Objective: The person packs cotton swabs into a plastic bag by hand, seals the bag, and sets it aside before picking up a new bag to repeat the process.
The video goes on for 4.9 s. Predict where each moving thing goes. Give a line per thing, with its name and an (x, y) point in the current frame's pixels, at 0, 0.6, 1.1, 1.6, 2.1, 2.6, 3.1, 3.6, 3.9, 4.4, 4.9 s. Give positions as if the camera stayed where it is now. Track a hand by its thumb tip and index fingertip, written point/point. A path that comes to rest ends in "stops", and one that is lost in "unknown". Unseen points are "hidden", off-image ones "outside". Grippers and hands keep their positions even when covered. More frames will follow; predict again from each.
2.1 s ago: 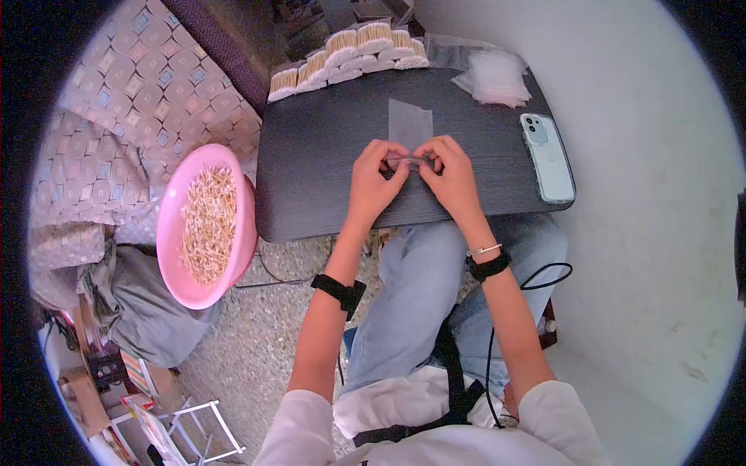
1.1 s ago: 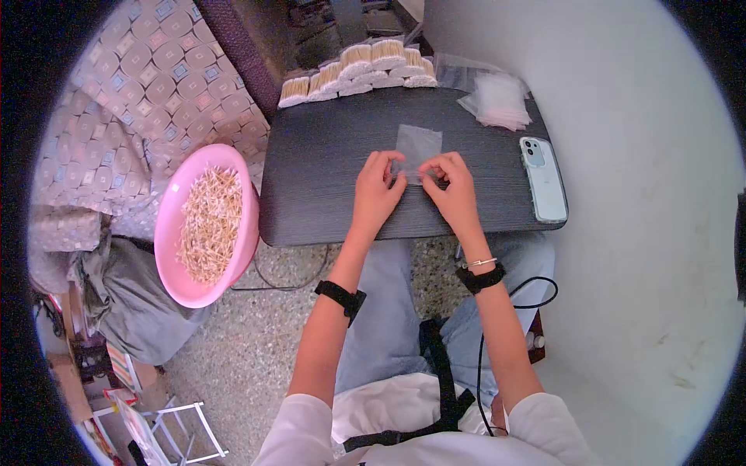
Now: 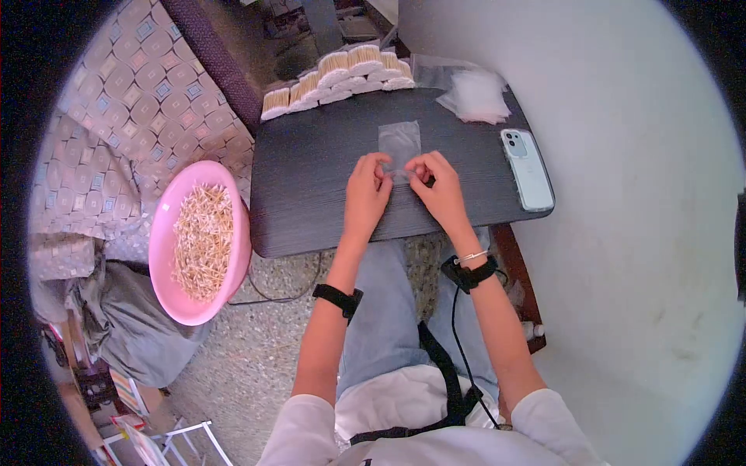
left hand: (388, 177)/(387, 159) (393, 181)/(391, 163) (382, 176)/(378, 165) (391, 176)/(384, 157) (347, 223)/(346, 195) (198, 250)/(200, 221) (192, 291)/(202, 277) (232, 228)/(212, 187) (233, 229)/(212, 195) (239, 230)/(222, 203) (219, 219)/(199, 204)
right hand: (413, 178)/(412, 168) (415, 179)/(413, 166) (414, 177)/(419, 170) (416, 176)/(419, 165) (437, 171)/(434, 164) stops

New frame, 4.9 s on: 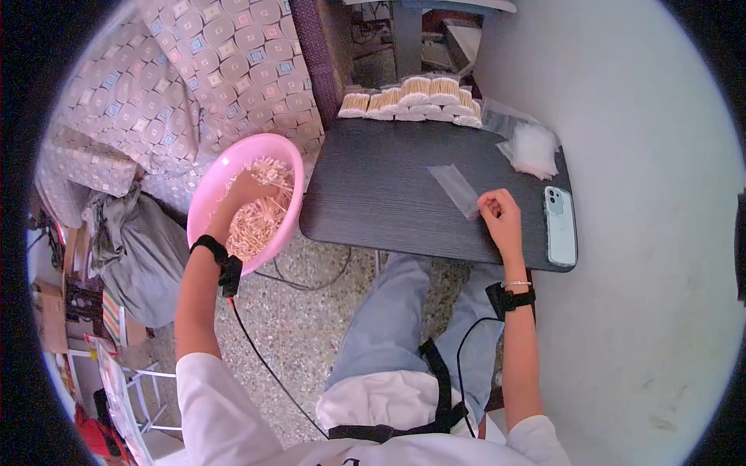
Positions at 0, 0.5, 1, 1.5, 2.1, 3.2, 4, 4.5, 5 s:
small clear plastic bag: (456, 190) (456, 190) (456, 190) (455, 189) (454, 189) (456, 189) (457, 189) (471, 179) (477, 183)
handful of cotton swabs: (262, 183) (240, 177) (216, 165) (199, 166) (198, 180) (380, 145) (398, 158) stops
left hand: (274, 191)/(257, 171) (251, 181)/(242, 173) (227, 162)/(224, 158) (203, 166)/(201, 161) (203, 174)/(202, 170) (383, 135)/(381, 127) (405, 171)/(394, 140) (421, 166)/(402, 135) (407, 181)/(407, 145)

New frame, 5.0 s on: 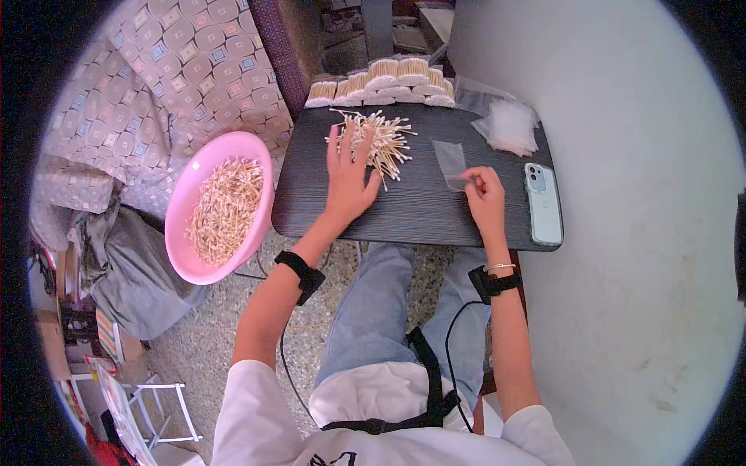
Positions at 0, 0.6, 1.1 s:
left hand: (376, 168)/(373, 130) (439, 178)/(443, 156) (441, 173)/(441, 159)

